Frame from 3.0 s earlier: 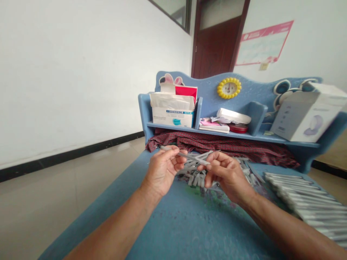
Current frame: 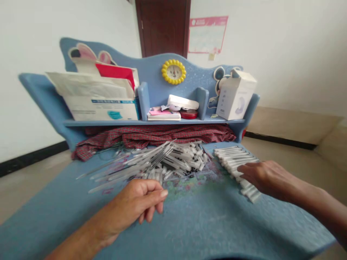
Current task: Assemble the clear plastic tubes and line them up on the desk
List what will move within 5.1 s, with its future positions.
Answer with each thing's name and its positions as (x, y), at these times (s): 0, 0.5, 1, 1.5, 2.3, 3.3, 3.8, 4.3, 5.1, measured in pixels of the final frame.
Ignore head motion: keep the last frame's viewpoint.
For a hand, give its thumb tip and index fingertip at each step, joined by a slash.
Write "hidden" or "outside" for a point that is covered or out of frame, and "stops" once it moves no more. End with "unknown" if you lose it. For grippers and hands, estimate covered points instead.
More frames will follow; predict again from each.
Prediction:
clear plastic pen tube: hidden hidden hidden hidden hidden hidden (124, 196) (136, 185) (149, 196)
left hand: (170, 193)/(163, 209) (161, 186)/(155, 200) (157, 188)/(155, 198) (163, 200)/(169, 197) (136, 177)/(140, 180) (137, 183)/(139, 189) (141, 176)/(146, 177) (149, 185)/(155, 185) (156, 195)/(158, 202)
right hand: (244, 175)/(245, 180) (190, 175)/(195, 174) (204, 175)/(210, 181) (172, 193)/(178, 198) (166, 161)/(165, 163) (171, 158)/(170, 160) (169, 170)/(173, 172) (192, 177)/(191, 180) (164, 177)/(165, 177)

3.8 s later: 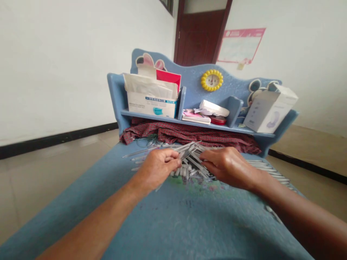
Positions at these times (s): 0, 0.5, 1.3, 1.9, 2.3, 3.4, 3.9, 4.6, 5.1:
clear plastic pen tube: (167, 175) (175, 169) (187, 180) (181, 193) (181, 193) (194, 188) (194, 187) stops
small black pen plug: hidden hidden (202, 167) (203, 168) (203, 171) (203, 181) (202, 182) (202, 183) hidden
left hand: (181, 162)/(184, 165) (187, 172)/(189, 173) (193, 180)/(194, 187) (198, 182)/(199, 186) (199, 184)/(200, 187) (196, 193)/(196, 200) (195, 192)/(194, 197) stops
right hand: (204, 163)/(205, 166) (217, 176)/(215, 179) (205, 167)/(202, 167) (205, 169)/(202, 168) (206, 174)/(203, 170) (205, 187)/(207, 192) (205, 185)/(205, 188) (205, 184)/(207, 190) (204, 183)/(207, 191)

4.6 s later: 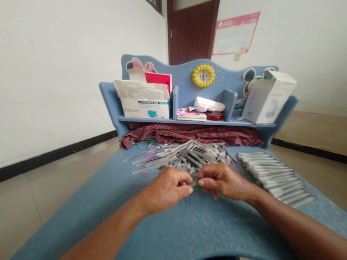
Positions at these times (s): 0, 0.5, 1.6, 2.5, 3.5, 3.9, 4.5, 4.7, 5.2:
clear plastic pen tube: (191, 185) (192, 185) (192, 176) (182, 167) (182, 170) (182, 171) (182, 168) (183, 168) (181, 164)
left hand: (192, 191)/(191, 196) (192, 191)/(190, 196) (190, 183)/(193, 183) (187, 166)/(186, 162) (188, 168)/(189, 165) (189, 169)/(188, 166) (188, 164)/(188, 161) (188, 165)/(187, 161) (182, 160)/(183, 156)
right hand: (198, 182)/(203, 188) (198, 181)/(203, 188) (198, 172)/(206, 182) (232, 161)/(228, 163) (223, 171)/(220, 172) (219, 175)/(216, 177) (210, 187)/(206, 183) (209, 188)/(206, 184) (205, 192)/(205, 188)

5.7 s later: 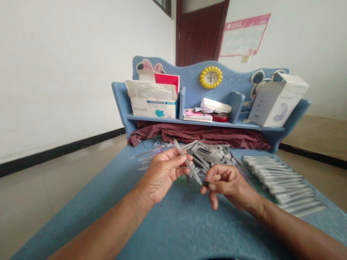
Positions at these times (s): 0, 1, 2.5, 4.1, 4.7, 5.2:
clear plastic pen tube: (188, 162) (187, 161) (185, 161) (170, 155) (188, 172) (190, 178)
small black pen tip: (206, 184) (204, 177) hidden hidden hidden hidden
left hand: (187, 159)/(187, 155) (189, 159)/(186, 156) (188, 158)/(185, 156) (172, 151)/(171, 150) (188, 162)/(188, 159) (192, 167)/(189, 173)
right hand: (209, 189)/(208, 184) (204, 182)/(204, 176) (213, 179)/(206, 179) (193, 161)/(194, 165) (188, 165)/(185, 162) (190, 174)/(189, 168)

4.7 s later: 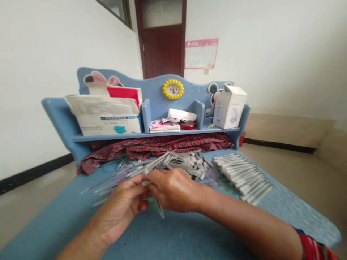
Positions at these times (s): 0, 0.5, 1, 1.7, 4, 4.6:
clear plastic pen tube: (156, 196) (157, 203) (132, 177) (135, 179) (247, 172) hidden
left hand: (155, 185)/(155, 181) (160, 188)/(156, 197) (130, 172)/(125, 172) (132, 173)/(133, 175) (177, 198)/(167, 213) (173, 203)/(165, 216)
right hand: (154, 189)/(151, 186) (156, 199)/(156, 192) (156, 185)/(159, 183) (158, 187)/(157, 190) (254, 171)/(253, 175) (203, 179)/(206, 180)

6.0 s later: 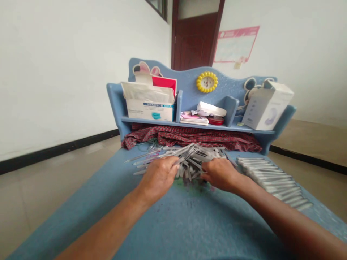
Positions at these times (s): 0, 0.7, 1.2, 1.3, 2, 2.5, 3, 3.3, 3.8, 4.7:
clear plastic pen tube: hidden (179, 169) (179, 169) (179, 170) (190, 172) (188, 171) (188, 171) (188, 172) (192, 177) (198, 189)
small black pen plug: hidden hidden hidden hidden hidden hidden hidden hidden (210, 180) (209, 187)
left hand: (180, 166)/(183, 168) (181, 172)/(182, 177) (180, 173)/(183, 176) (181, 174)/(184, 177) (191, 178)/(196, 180) (191, 175)/(195, 178) (190, 176)/(194, 178) (190, 176)/(194, 179) (195, 184)/(196, 187) (200, 197)/(201, 203)
right hand: (204, 174)/(208, 173) (225, 174)/(231, 180) (225, 174)/(230, 180) (226, 175)/(231, 181) (208, 174)/(200, 170) (210, 183)/(210, 184) (222, 178)/(216, 180) (216, 179)/(218, 180) (212, 186)/(212, 184) (210, 193)/(211, 190)

